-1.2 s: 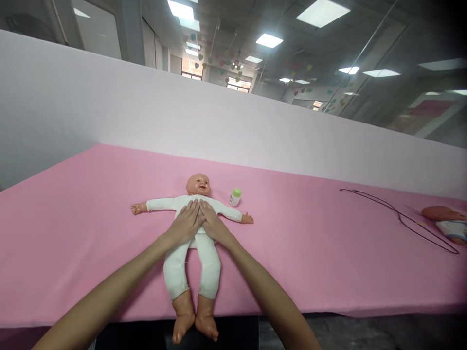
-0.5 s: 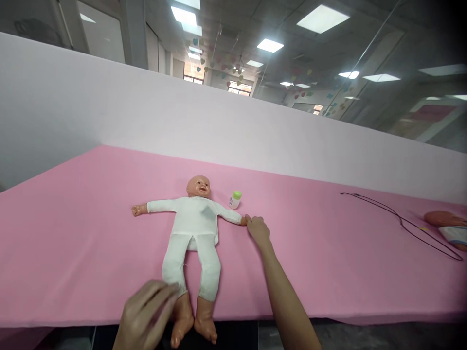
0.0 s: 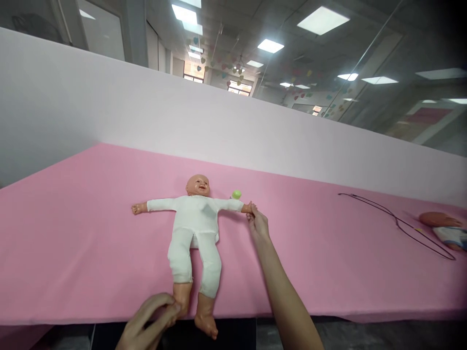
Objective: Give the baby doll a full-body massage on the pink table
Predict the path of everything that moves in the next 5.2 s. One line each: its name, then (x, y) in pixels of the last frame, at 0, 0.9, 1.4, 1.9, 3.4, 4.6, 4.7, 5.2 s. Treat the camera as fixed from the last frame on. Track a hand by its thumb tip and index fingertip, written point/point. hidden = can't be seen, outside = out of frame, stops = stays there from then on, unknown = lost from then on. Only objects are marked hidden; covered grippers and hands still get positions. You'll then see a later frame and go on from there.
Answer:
right hand: (250, 201)/(248, 207) (238, 191)/(238, 201) (206, 212)/(207, 220) (243, 200)/(242, 210) (237, 191)/(237, 201) (242, 202)/(241, 213) (240, 200)/(239, 210) (236, 196)/(234, 206)

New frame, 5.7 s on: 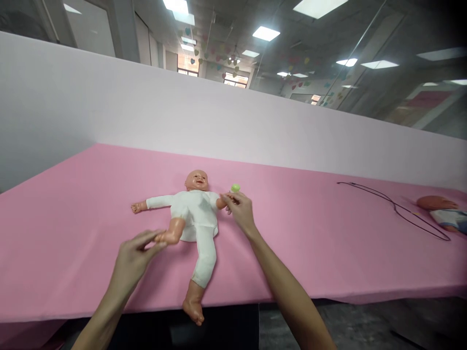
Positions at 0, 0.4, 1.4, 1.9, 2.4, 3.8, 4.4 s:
left hand: (168, 240)/(167, 232) (164, 277)/(168, 271) (147, 211)/(145, 211) (171, 183)/(167, 180) (162, 186)/(162, 187) (193, 201)/(193, 196) (163, 185)/(162, 186)
right hand: (221, 197)/(221, 202) (242, 191)/(240, 200) (205, 328)/(215, 275) (246, 249)/(236, 233) (222, 261)/(220, 244) (204, 226)/(203, 217) (214, 286)/(213, 266)

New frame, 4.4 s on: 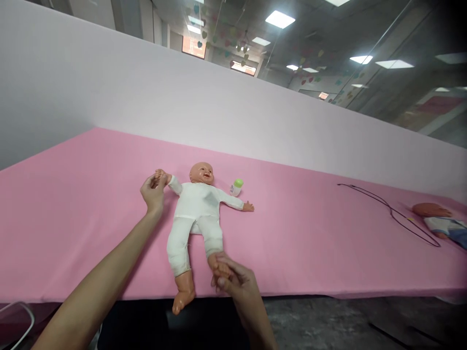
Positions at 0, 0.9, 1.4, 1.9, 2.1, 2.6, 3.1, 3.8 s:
left hand: (165, 175)/(163, 176) (173, 179)/(171, 177) (186, 186)/(185, 183) (191, 189)/(189, 185) (196, 197)/(197, 192) (169, 176)/(170, 178) (167, 177)/(166, 174) (150, 180)/(143, 177)
right hand: (214, 280)/(214, 260) (204, 284)/(204, 262) (199, 252)/(200, 235) (212, 243)/(212, 227) (205, 224)/(207, 212) (216, 280)/(215, 256) (214, 264)/(212, 244) outside/(236, 324)

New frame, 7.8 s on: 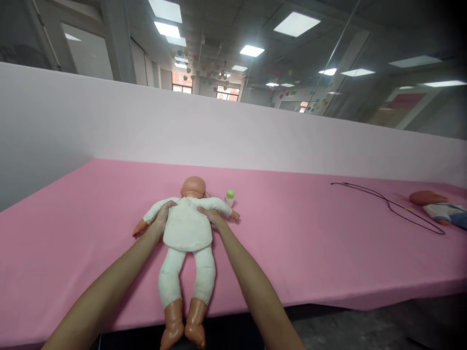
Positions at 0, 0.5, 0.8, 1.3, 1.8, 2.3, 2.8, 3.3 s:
right hand: (196, 206)/(200, 200) (198, 206)/(199, 202) (208, 213)/(202, 221) (195, 220)/(197, 206) (216, 205)/(213, 200) (225, 198)/(224, 191) (199, 198)/(203, 184) (168, 221)/(181, 191)

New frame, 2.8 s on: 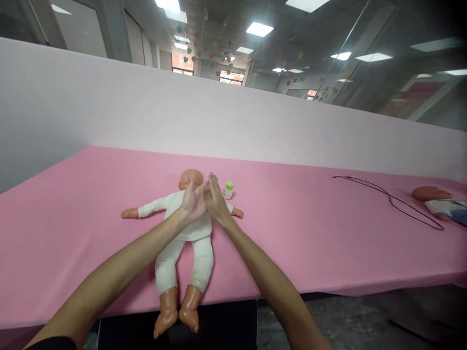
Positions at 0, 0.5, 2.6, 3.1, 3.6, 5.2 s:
left hand: (206, 180)/(218, 180) (187, 179)/(191, 176) (181, 214)/(182, 223) (185, 224)/(181, 235) (182, 207)/(182, 214) (183, 222)/(181, 231)
right hand: (197, 189)/(202, 174) (163, 212)/(178, 181) unknown

